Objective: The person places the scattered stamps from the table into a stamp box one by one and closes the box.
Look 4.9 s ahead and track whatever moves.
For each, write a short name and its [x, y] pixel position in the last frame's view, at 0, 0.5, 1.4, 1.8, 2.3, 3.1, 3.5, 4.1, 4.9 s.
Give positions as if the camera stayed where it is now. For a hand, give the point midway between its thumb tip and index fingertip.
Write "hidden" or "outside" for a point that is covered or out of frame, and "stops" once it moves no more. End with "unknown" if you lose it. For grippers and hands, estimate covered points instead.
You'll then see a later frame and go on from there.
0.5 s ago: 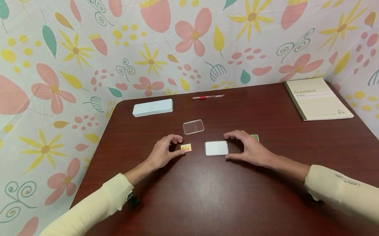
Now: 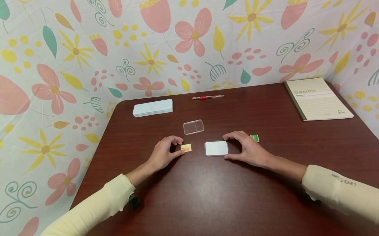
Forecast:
orange and yellow stamp: [186, 147] [186, 148] [187, 148] [187, 149] [187, 149] [186, 148] [188, 149] [188, 147] [194, 144]
left hand: [189, 147] [190, 147] [191, 149] [192, 150] [192, 150] [192, 150] [190, 151] [192, 150] [197, 145]

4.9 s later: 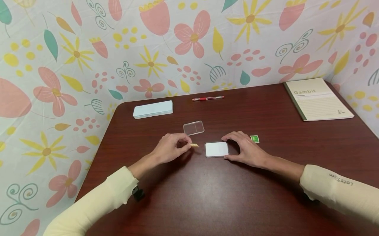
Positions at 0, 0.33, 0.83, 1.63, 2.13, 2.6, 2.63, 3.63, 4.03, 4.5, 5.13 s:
orange and yellow stamp: [194, 145] [201, 145] [210, 149] stops
left hand: [197, 146] [203, 145] [213, 146] [214, 146] [215, 147] [214, 145] [214, 145] [217, 147] stops

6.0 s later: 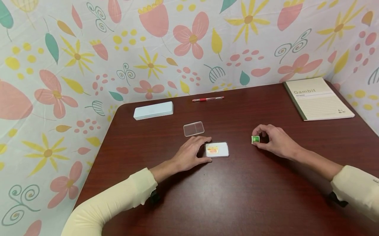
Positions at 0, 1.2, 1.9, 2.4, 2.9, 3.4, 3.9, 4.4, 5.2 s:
green stamp: [256, 139] [251, 138] [230, 145] [225, 148] stops
left hand: [218, 149] [218, 150] [218, 150] [218, 150] [218, 150] [218, 150] [218, 149] [209, 134] [199, 128]
right hand: [260, 141] [254, 139] [233, 145] [228, 147] [228, 147] [227, 147] [228, 146] [227, 142] [227, 147]

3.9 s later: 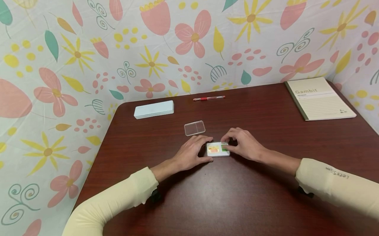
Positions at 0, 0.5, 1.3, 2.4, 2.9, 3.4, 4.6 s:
left hand: [219, 149] [211, 133] [200, 127] [196, 127] stops
right hand: [229, 145] [228, 141] [229, 147] [230, 148] [230, 148] [226, 140] [207, 127]

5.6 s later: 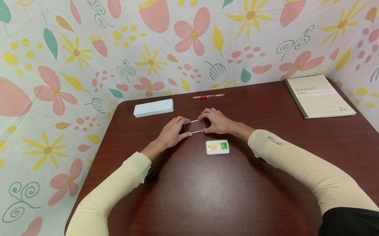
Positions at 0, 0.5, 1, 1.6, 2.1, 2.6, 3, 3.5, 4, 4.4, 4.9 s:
clear plastic box lid: [195, 127] [196, 126] [204, 127] [215, 137] [218, 145] stops
left hand: [197, 127] [198, 127] [206, 128] [217, 138] [221, 147] stops
right hand: [207, 126] [207, 126] [217, 127] [229, 137] [232, 145] [231, 147] stops

